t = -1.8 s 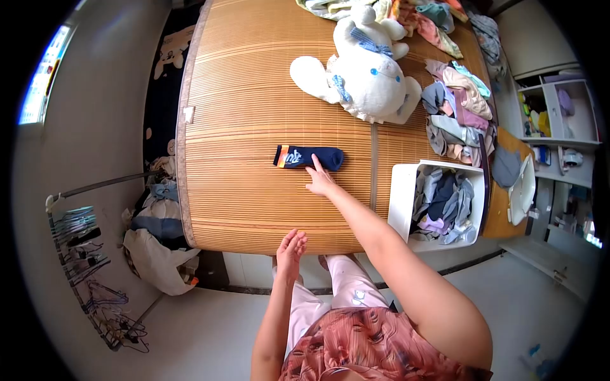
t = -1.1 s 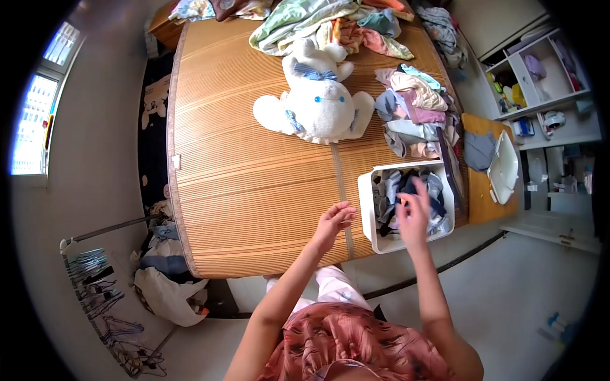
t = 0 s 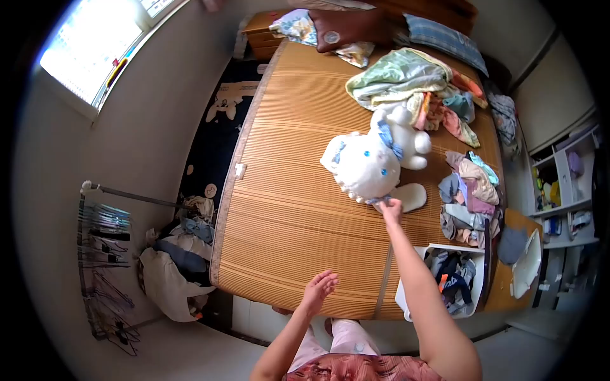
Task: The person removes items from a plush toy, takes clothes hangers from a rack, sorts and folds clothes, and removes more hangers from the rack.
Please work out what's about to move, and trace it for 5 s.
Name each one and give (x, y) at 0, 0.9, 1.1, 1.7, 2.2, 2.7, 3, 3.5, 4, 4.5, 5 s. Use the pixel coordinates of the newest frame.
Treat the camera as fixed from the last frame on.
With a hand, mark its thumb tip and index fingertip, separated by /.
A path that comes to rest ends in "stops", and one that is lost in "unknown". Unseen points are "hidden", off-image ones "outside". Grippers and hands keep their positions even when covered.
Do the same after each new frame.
white plush bunny with blue bows: (374, 160) (298, 251) (293, 258) (304, 285) (272, 320) (220, 312) (152, 295) (137, 252) (144, 135) (157, 84) (197, 23)
left hand: (327, 277)/(329, 272) (291, 284)/(296, 284) (278, 288)/(282, 286) (298, 306)/(290, 296) (263, 343)/(252, 333) (216, 313)/(211, 307) (155, 301)/(148, 289) (143, 264)/(153, 260) (136, 161)/(148, 160) (161, 101)/(168, 100) (188, 48)/(191, 45)
right hand: (380, 203)/(390, 200) (316, 273)/(310, 266) (314, 264)/(306, 238) (339, 289)/(338, 268) (304, 287)/(297, 260) (245, 292)/(241, 284) (181, 287)/(178, 281) (148, 258)/(142, 244) (152, 130)/(151, 124) (166, 60)/(169, 56) (214, 8)/(221, 8)

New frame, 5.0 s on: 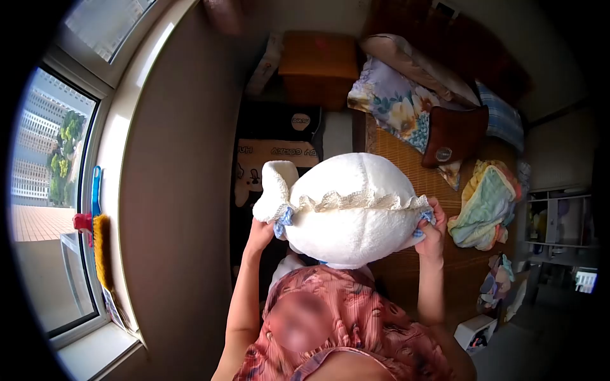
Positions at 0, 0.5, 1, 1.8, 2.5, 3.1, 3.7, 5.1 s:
white plush bunny with blue bows: (346, 210) (345, 99) (318, 16) (317, 15) (315, 22) (315, 19) (314, 21) (322, 12)
left hand: (282, 214)/(279, 198) (267, 116)/(265, 110) (282, 11)/(276, 11) (306, 15)/(300, 15) (316, 9)/(315, 12) (305, 10)/(307, 20) (302, 16)/(307, 18) (327, 2)/(329, 2)
right hand: (421, 217)/(423, 207) (388, 92)/(392, 89) (349, 25)/(351, 18) (335, 14)/(334, 11) (324, 26)/(320, 22) (332, 16)/(325, 12) (330, 13)/(323, 19) (331, 25)/(327, 24)

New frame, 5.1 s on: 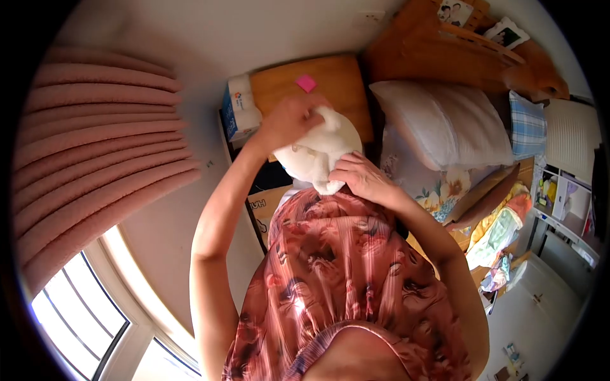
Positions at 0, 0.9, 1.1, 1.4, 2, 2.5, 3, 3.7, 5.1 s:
white plush bunny with blue bows: (318, 150) (286, 142) (285, 133) (279, 132) (272, 133) (272, 136) (276, 141) (299, 124) (321, 58)
small pink packet: (306, 83) (306, 83) (306, 83) (306, 83) (306, 83) (306, 83) (303, 81) (355, 108) (371, 118)
pink ring hair tie: hidden (319, 101) (319, 101) (319, 101) (318, 102) (338, 104) (309, 88) (363, 118) (371, 127)
left hand: (321, 119)/(324, 107) (231, 136)/(230, 131) (263, 142)/(237, 127) (249, 146)/(224, 140) (236, 148)/(218, 147) (241, 154)/(220, 153) (245, 161)/(223, 160) (265, 112)/(246, 100) (330, 132)/(328, 123)
right hand: (342, 182)/(334, 178) (340, 157)/(323, 138) (329, 120)/(319, 117) (322, 112)/(319, 107) (324, 101)/(318, 97) (336, 105)/(333, 103) (306, 84)/(307, 77) (354, 113)/(342, 110) (370, 122)/(366, 114)

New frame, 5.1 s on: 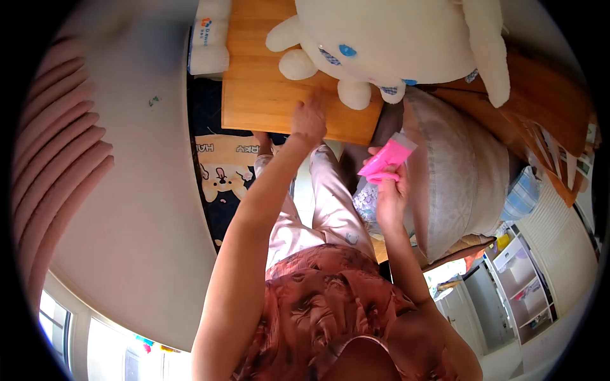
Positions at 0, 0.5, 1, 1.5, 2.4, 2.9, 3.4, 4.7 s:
small pink packet: (388, 157) (289, 254) (204, 332) (210, 341) (227, 351) (193, 349) (160, 349) hidden
pink ring hair tie: (383, 178) (307, 275) (222, 355) (205, 358) (205, 365) (141, 347) (137, 342) hidden
left hand: (319, 122)/(322, 107) (275, 257)/(281, 236) (205, 331)/(204, 325) (214, 341)/(211, 337) (232, 350)/(229, 348) (198, 349)/(195, 347) (161, 350)/(161, 350) (291, 321)/(290, 322)
right hand: (386, 167)/(385, 148) (303, 254)/(300, 237) (218, 337)/(210, 329) (197, 348)/(203, 343) (202, 358)/(205, 356) (137, 340)/(133, 341) (137, 333)/(134, 334) (278, 343)/(280, 343)

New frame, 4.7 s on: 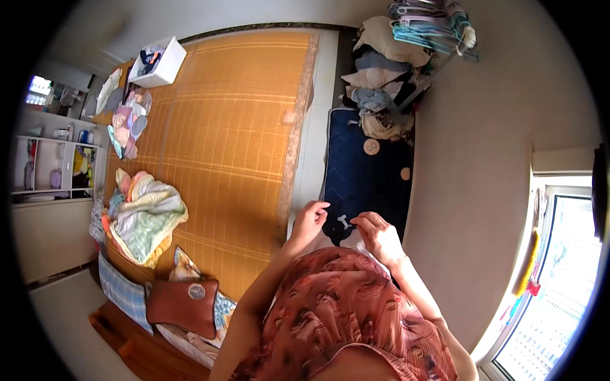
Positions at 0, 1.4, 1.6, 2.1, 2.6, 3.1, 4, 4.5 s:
bunch of teal and pastel hangers: (429, 27) (426, 22) (427, 25) (433, 27) (439, 38) (431, 26) (438, 18) (438, 20)
bunch of purple, blue and white hangers: hidden (417, 2) (417, 2) (417, 2) outside outside outside outside
left hand: (324, 213)/(326, 205) outside outside outside outside outside outside outside
right hand: (361, 226)/(357, 222) outside outside outside outside outside outside outside

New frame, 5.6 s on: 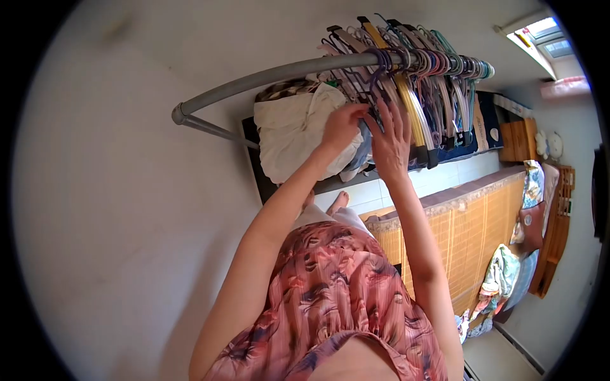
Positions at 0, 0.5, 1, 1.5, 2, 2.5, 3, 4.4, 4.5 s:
bunch of yellow and beige clip hangers: (400, 93) (385, 83) stops
dark purple wire hanger: (372, 100) (355, 117) (361, 114) (359, 118) (363, 116) (368, 112) (363, 113) (383, 143) (383, 143)
pink wire hanger: (318, 116) (318, 116) (323, 115) (317, 130) (317, 144) (326, 135) (318, 159) (429, 274) (430, 284)
left hand: (355, 114)/(364, 105) (295, 99)/(297, 85) (301, 96)/(295, 81) (292, 114)/(297, 113) (300, 116)/(302, 113) (299, 105)/(294, 96) (284, 148)/(285, 141) (374, 228)/(377, 226) (378, 235)/(381, 235)
right hand: (382, 131)/(375, 113) (391, 135)/(383, 109) (401, 135)/(394, 106) (407, 136)/(394, 105) (407, 128)/(398, 102) (393, 129)/(388, 104) (390, 127)/(388, 103) (353, 253)/(353, 247) (357, 258)/(358, 251)

